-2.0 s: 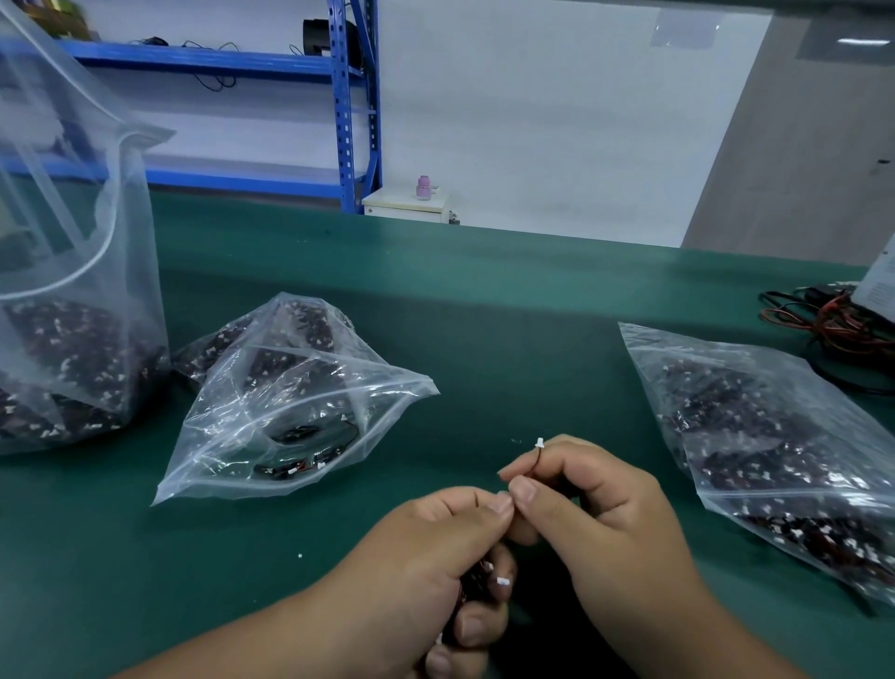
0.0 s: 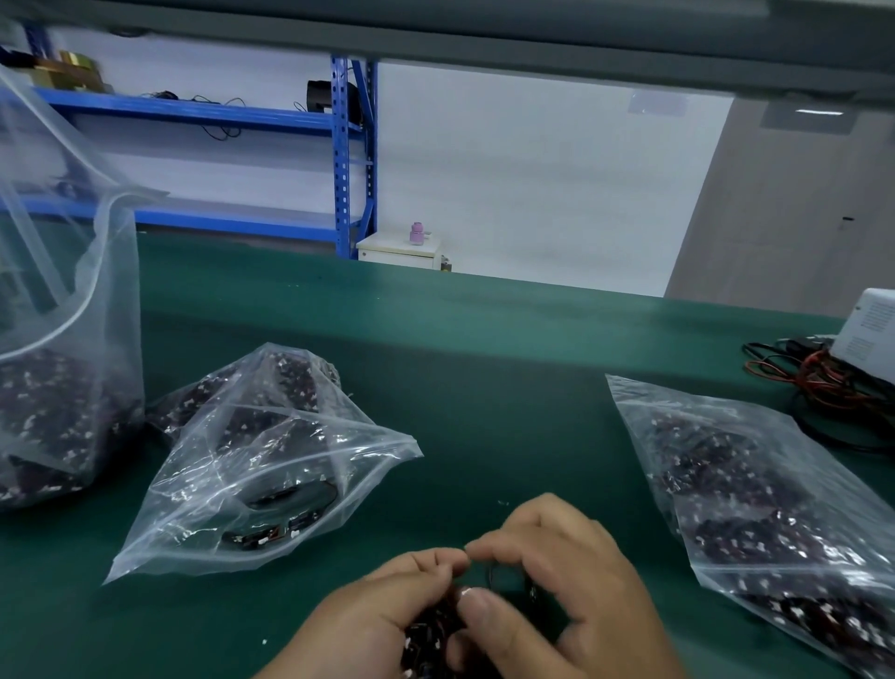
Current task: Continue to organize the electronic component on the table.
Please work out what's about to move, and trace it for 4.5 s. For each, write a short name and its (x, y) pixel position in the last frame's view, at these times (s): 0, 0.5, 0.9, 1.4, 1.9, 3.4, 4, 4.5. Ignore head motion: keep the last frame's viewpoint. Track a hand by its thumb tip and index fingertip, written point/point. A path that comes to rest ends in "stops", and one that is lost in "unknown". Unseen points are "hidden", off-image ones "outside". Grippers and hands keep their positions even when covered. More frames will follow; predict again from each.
bunch of black wired components with white connectors: (431, 641) (426, 641) (422, 642) (417, 642) (412, 641) (425, 621) (421, 613) (427, 627)
black component with red lead and white plug: hidden hidden hidden hidden hidden (461, 549) (463, 549) (468, 514)

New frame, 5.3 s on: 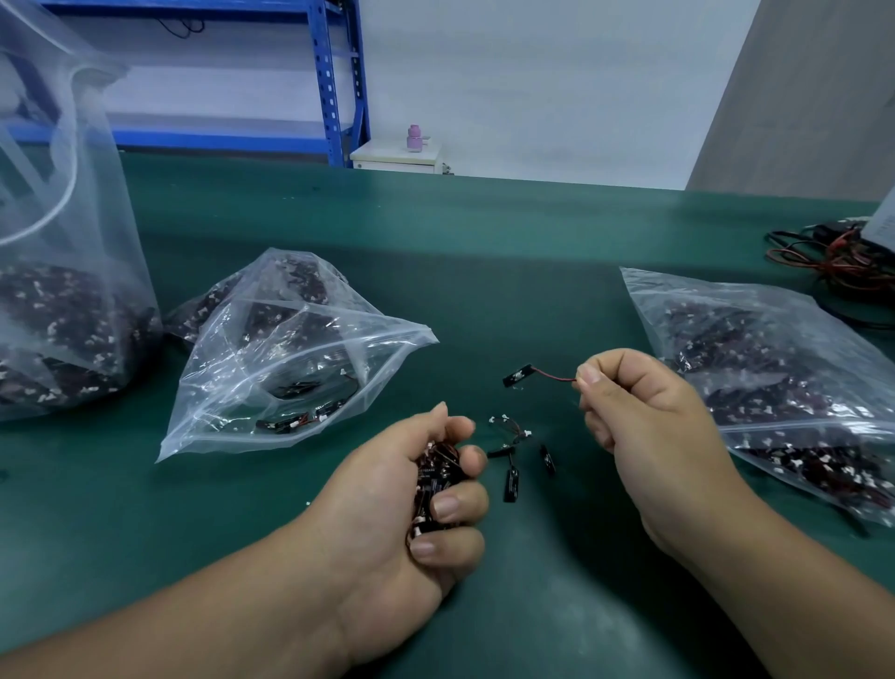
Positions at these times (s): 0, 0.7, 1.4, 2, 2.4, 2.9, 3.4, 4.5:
bunch of black wired components with white connectors: (436, 486) (438, 489) (440, 488) (454, 488) (464, 496) stops
black component with red lead and white plug: (523, 375) (530, 435) (546, 490) stops
black component with red lead and white plug: hidden hidden hidden (481, 437) (495, 433) (518, 404) (543, 421) hidden
left hand: (457, 414)/(467, 433) (463, 446)/(465, 428) (451, 456)/(472, 428) (477, 436)/(484, 432) (497, 436)/(499, 438) (499, 443)/(502, 437) (492, 432)/(481, 434) (501, 453)/(496, 438)
right hand: (582, 371)/(577, 398) (587, 414)/(583, 423) (564, 419)/(559, 422) (539, 409)/(542, 421) (498, 450)/(489, 439) (523, 412)/(530, 422) (549, 422)/(550, 425) (512, 423)/(488, 410)

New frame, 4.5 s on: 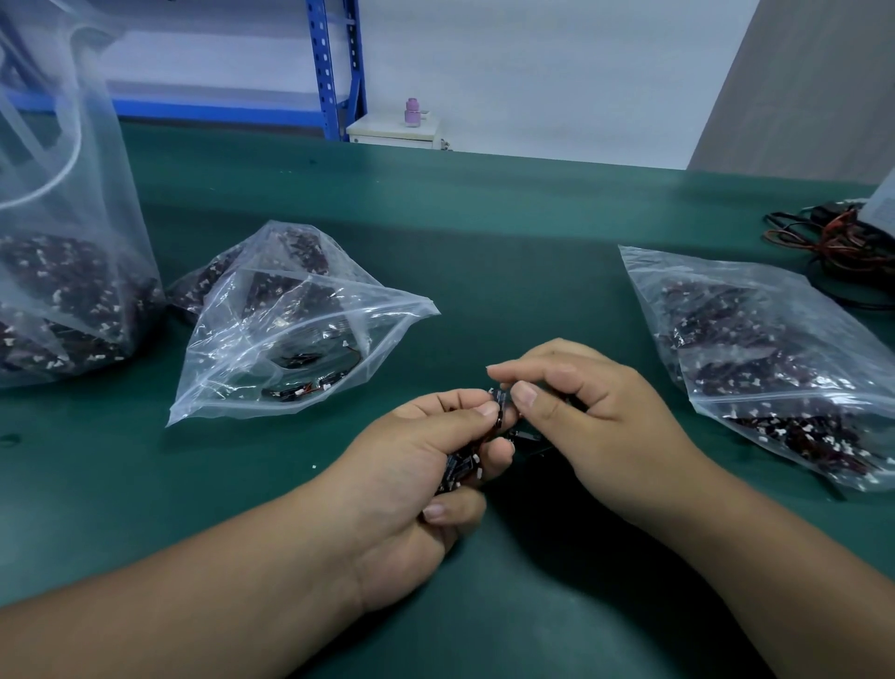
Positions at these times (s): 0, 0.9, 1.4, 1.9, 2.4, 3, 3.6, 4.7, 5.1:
bunch of black wired components with white connectors: (463, 461) (452, 459) (440, 454) (455, 458) (449, 458) (471, 467) stops
black component with red lead and white plug: (499, 399) (521, 379) (550, 387) hidden hidden hidden hidden hidden hidden
left hand: (500, 419)/(495, 404) (489, 406)/(491, 399) (452, 427)/(487, 404) (468, 414)/(472, 400) (450, 436)/(485, 398) (472, 396)/(501, 409) (473, 387)/(508, 421) (497, 413)/(516, 410) (502, 412)/(505, 415)
right hand: (510, 390)/(487, 378) (533, 362)/(529, 355) (563, 367)/(558, 361) (561, 382)/(554, 385) (525, 376)/(523, 388) (501, 433)/(493, 419) (491, 438)/(513, 444) (511, 399)/(514, 398) (526, 380)/(530, 376)

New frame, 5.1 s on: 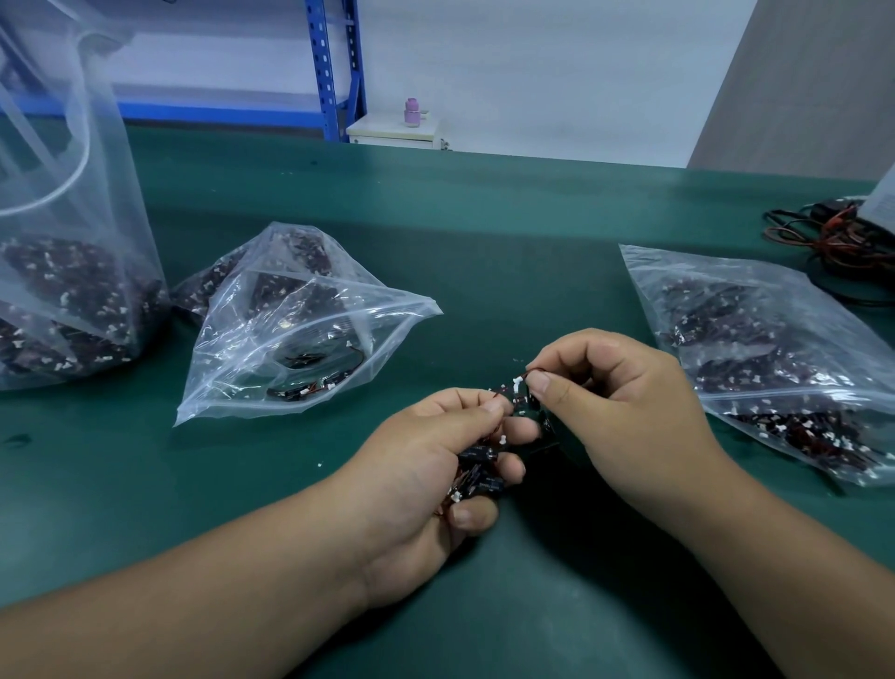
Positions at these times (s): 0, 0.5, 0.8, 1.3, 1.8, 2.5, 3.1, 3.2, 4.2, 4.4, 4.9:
bunch of black wired components with white connectors: (477, 468) (453, 451) (448, 452) (452, 456) (459, 457) (463, 463) (454, 458) (456, 458) (475, 471) stops
black component with red lead and white plug: (523, 393) (572, 374) (572, 388) (572, 399) hidden hidden hidden hidden hidden hidden hidden
black component with red lead and white plug: hidden (480, 396) (469, 394) (473, 392) (493, 392) (568, 361) (559, 421) hidden hidden hidden hidden
black component with red lead and white plug: hidden hidden hidden hidden hidden hidden hidden hidden hidden (490, 419) (512, 388)
left hand: (505, 410)/(508, 413) (490, 401)/(490, 404) (482, 404)/(479, 404) (485, 409)/(489, 404) (505, 407)/(510, 397) (496, 415)/(520, 410) (471, 431)/(505, 404) (472, 431)/(503, 405) (464, 366)/(524, 421) (488, 379)/(529, 416) (503, 402)/(512, 413)
right hand: (529, 378)/(532, 374) (568, 359)/(567, 359) (568, 376)/(568, 389) (579, 388)/(558, 390) (515, 378)/(508, 389) (573, 341)/(571, 349) (563, 405)/(568, 408) (554, 377)/(581, 398) (495, 434)/(488, 433) (502, 414)/(504, 420) (522, 379)/(528, 393)

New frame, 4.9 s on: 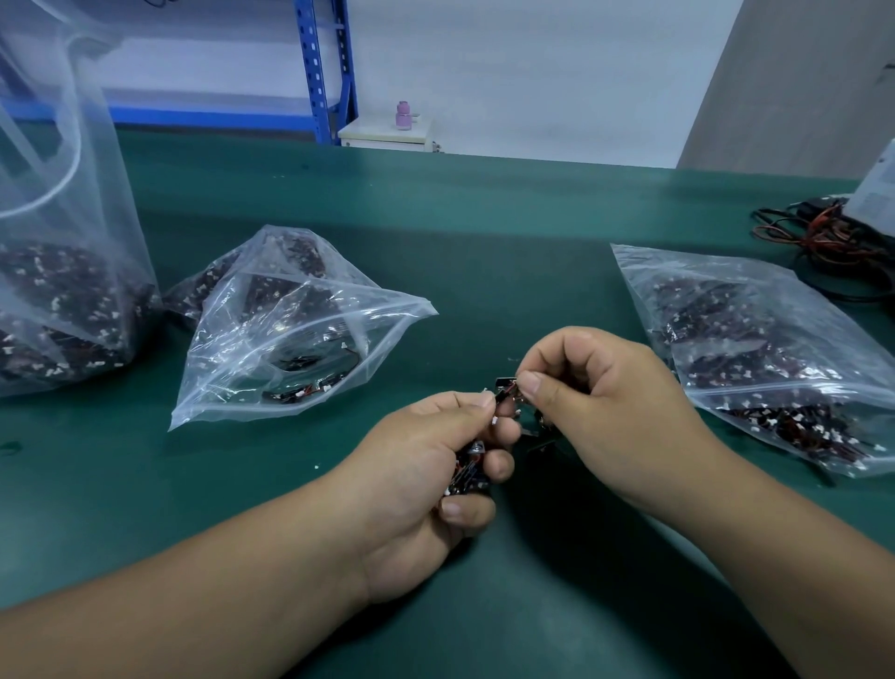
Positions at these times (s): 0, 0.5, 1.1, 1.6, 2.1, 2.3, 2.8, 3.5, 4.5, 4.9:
bunch of black wired components with white connectors: (470, 466) (467, 463) (464, 463) (447, 465) (445, 465) (442, 464) (447, 465) (448, 465) (449, 459) (452, 450)
small cluster of black wired components: (537, 426) (537, 426) (537, 426) (537, 426) (537, 412) (515, 436) (562, 431) (649, 421) (847, 393) hidden
black component with red lead and white plug: (508, 386) (528, 358) (547, 391) hidden hidden hidden hidden hidden hidden hidden
left hand: (498, 401)/(508, 411) (489, 397)/(497, 411) (487, 389)/(491, 411) (464, 381)/(474, 395) (457, 378)/(472, 396) (457, 377)/(472, 397) (469, 383)/(482, 399) (480, 387)/(488, 399) (482, 386)/(493, 399) (462, 372)/(486, 391)
right hand: (517, 378)/(523, 391) (541, 351)/(541, 361) (553, 334)/(541, 352) (547, 354)/(563, 391) (492, 409)/(500, 353) (472, 440)/(462, 413) (495, 415)/(555, 428) (599, 347)/(630, 375) (850, 344)/(840, 364) (799, 359)/(812, 409)

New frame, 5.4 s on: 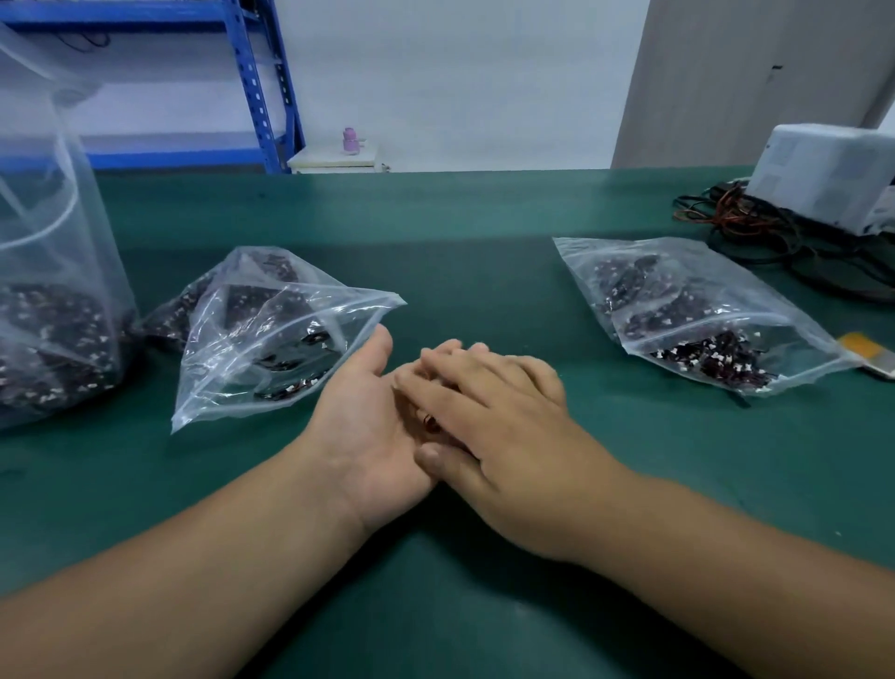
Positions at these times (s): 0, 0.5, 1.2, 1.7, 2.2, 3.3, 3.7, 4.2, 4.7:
bunch of black wired components with white connectors: (428, 419) (479, 382) (471, 389) (460, 389) (464, 389) (457, 397) stops
black component with red lead and white plug: hidden hidden (497, 368) (536, 341) (517, 389) stops
black component with red lead and white plug: hidden hidden hidden hidden (485, 364) (539, 330) (533, 363) (520, 414) (520, 414)
left hand: (385, 321)/(460, 341) (468, 356)/(510, 367) (472, 376)/(485, 367) (463, 379)/(471, 368) (465, 376)/(479, 366) (468, 385)/(476, 366) stops
right hand: (419, 444)/(393, 375) (463, 372)/(470, 373) (497, 350)/(492, 351) (537, 321)/(532, 324) (500, 346)/(492, 362) (542, 321)/(536, 324) (537, 352)/(526, 350) (540, 353)/(528, 349) (528, 423)/(546, 389)

